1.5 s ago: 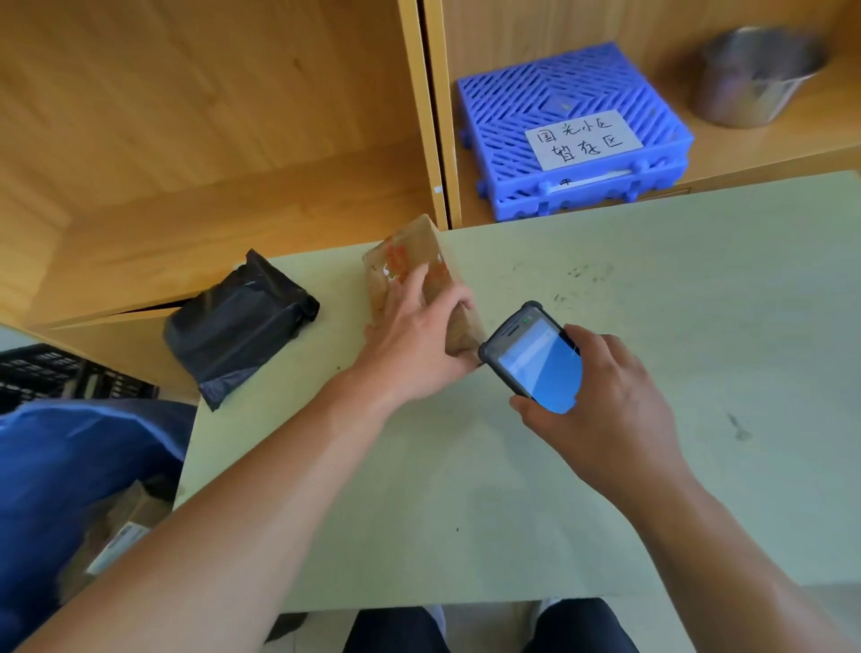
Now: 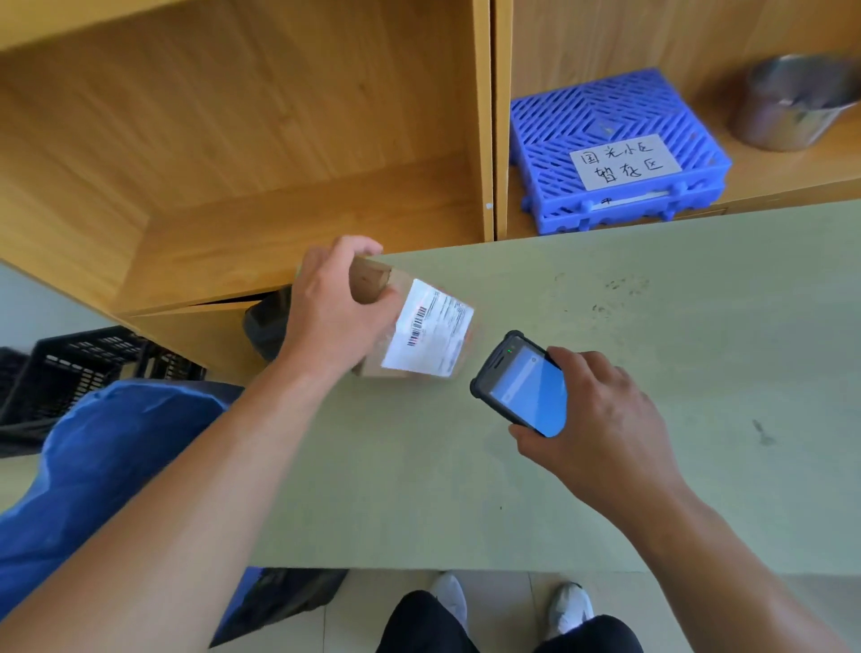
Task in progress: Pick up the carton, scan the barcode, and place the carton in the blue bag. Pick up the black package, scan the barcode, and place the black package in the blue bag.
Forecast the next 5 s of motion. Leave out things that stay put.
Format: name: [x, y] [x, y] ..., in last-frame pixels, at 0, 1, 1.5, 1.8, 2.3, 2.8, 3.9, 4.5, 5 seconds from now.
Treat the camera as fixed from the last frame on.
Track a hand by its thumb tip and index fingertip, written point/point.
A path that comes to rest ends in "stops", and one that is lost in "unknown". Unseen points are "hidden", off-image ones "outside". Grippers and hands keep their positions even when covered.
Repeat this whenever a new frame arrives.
small brown carton with white label: [408, 322] [176, 454] [159, 523] [168, 511] stops
black plastic package: [268, 323] [268, 323] [268, 323] [268, 323] [268, 323] [328, 320] [235, 284] [162, 361] [129, 443]
handheld barcode scanner: [522, 385] [202, 469] [144, 513] [139, 491] [291, 389] [431, 386] [293, 329] [152, 394] [41, 468]
left hand: [390, 289]/[383, 254] outside outside outside [233, 355]/[214, 306] [330, 366]/[325, 335] [18, 228]/[32, 224] outside outside
right hand: [515, 431]/[548, 360] [198, 527]/[222, 429] [143, 556]/[161, 470] [129, 536]/[157, 451] [275, 430]/[313, 361] [408, 423]/[459, 359] [248, 381]/[339, 298] [112, 434]/[194, 393] [8, 529]/[74, 437]

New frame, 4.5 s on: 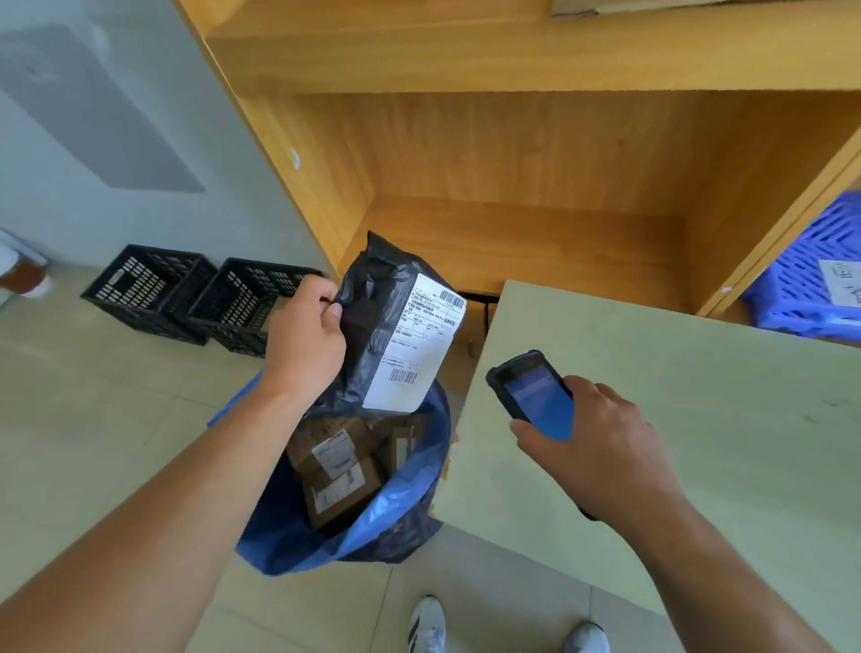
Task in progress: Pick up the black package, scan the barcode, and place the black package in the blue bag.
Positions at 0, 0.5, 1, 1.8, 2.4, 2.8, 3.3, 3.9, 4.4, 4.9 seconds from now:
black plastic package: [394, 331] [327, 380] [384, 459] [384, 459] [384, 459] hidden hidden hidden hidden hidden
handheld barcode scanner: [535, 397] [411, 411] [359, 400] [492, 300] [647, 223] [760, 130] outside hidden outside outside
left hand: [328, 305]/[333, 298] [247, 368]/[252, 363] [231, 358]/[234, 332] [345, 224]/[350, 183] [458, 149]/[467, 98] [512, 76]/[526, 17] outside outside outside outside
right hand: [516, 419]/[555, 404] [395, 447]/[427, 395] [345, 438]/[379, 375] [465, 347]/[537, 277] [600, 279]/[710, 186] [703, 194]/[860, 59] outside unknown

